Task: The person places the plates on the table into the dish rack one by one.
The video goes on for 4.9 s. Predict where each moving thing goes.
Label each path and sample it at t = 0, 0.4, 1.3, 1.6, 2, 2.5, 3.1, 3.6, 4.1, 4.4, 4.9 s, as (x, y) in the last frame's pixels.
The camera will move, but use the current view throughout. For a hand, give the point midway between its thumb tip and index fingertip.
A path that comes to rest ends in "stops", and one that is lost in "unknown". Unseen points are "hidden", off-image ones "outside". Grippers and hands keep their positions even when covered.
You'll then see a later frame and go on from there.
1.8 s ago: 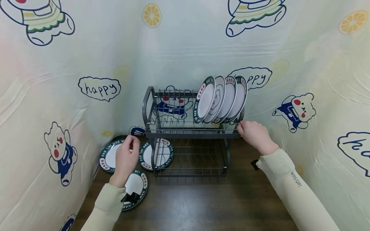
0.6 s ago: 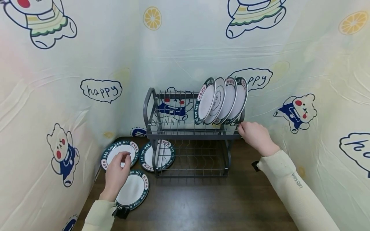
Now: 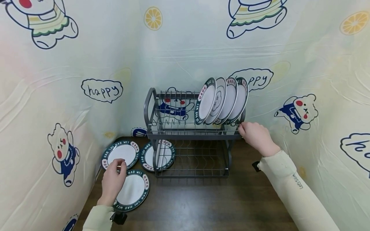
white plate with green lettered rim: (131, 190) (131, 190) (131, 190) (131, 190) (131, 190) (131, 190) (128, 189) (127, 189) (125, 188) (124, 185) (123, 179)
left hand: (118, 162) (113, 169) (100, 186) (99, 190) (99, 193) (102, 195) (103, 194) (102, 190) (99, 190) (99, 186) (97, 181)

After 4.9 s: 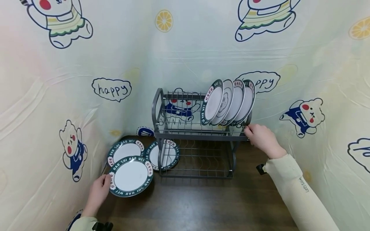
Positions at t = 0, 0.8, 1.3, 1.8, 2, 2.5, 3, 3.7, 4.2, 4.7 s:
white plate with green lettered rim: (131, 176) (128, 166) (125, 161) (124, 157) (124, 155) (123, 149) (126, 146) (144, 143) (160, 143) (177, 144)
left hand: (104, 178) (99, 169) (96, 163) (94, 159) (93, 157) (92, 151) (96, 145) (112, 140) (130, 136) (146, 136)
right hand: (243, 134) (244, 134) (245, 134) (245, 135) (245, 135) (245, 137) (244, 136) (250, 132) (225, 137) (211, 145)

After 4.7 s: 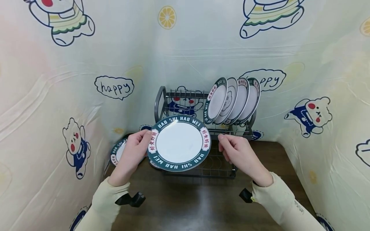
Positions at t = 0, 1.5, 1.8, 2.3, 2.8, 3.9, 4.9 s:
white plate with green lettered rim: (179, 143) (203, 145) (210, 137) (216, 109) (217, 97) (210, 94) (204, 99)
right hand: (214, 145) (226, 145) (234, 137) (240, 110) (238, 97) (219, 91) (209, 95)

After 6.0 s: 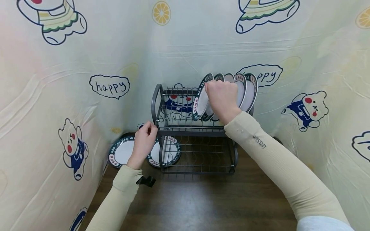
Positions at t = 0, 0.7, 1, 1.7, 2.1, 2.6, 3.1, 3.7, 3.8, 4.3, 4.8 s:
left hand: (149, 130) (149, 130) (149, 130) (148, 130) (148, 130) (149, 130) (149, 129) (149, 129) (148, 129) (143, 132) (140, 138)
right hand: (204, 88) (209, 87) (214, 91) (227, 104) (237, 111) (249, 121) (248, 126) (246, 129) stops

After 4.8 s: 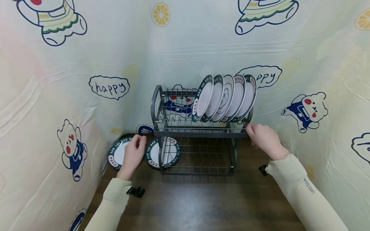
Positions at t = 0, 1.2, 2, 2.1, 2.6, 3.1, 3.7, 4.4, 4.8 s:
white plate with green lettered rim: (162, 152) (162, 152) (162, 152) (162, 152) (162, 151) (162, 151) (160, 150) (156, 151) (151, 151)
left hand: (139, 139) (139, 160) (142, 164) (143, 164) (145, 163) (147, 163) (145, 162) (139, 161) (133, 162)

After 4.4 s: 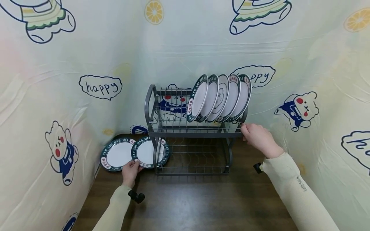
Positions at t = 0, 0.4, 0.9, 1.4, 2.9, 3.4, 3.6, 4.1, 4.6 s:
white plate with green lettered rim: (150, 152) (144, 153) (138, 154) (133, 156) (129, 158) (127, 157) (124, 157) (121, 155) (117, 150)
left hand: (133, 162) (127, 164) (120, 166) (113, 169) (103, 170) (99, 168) (96, 167) (91, 164) (86, 161)

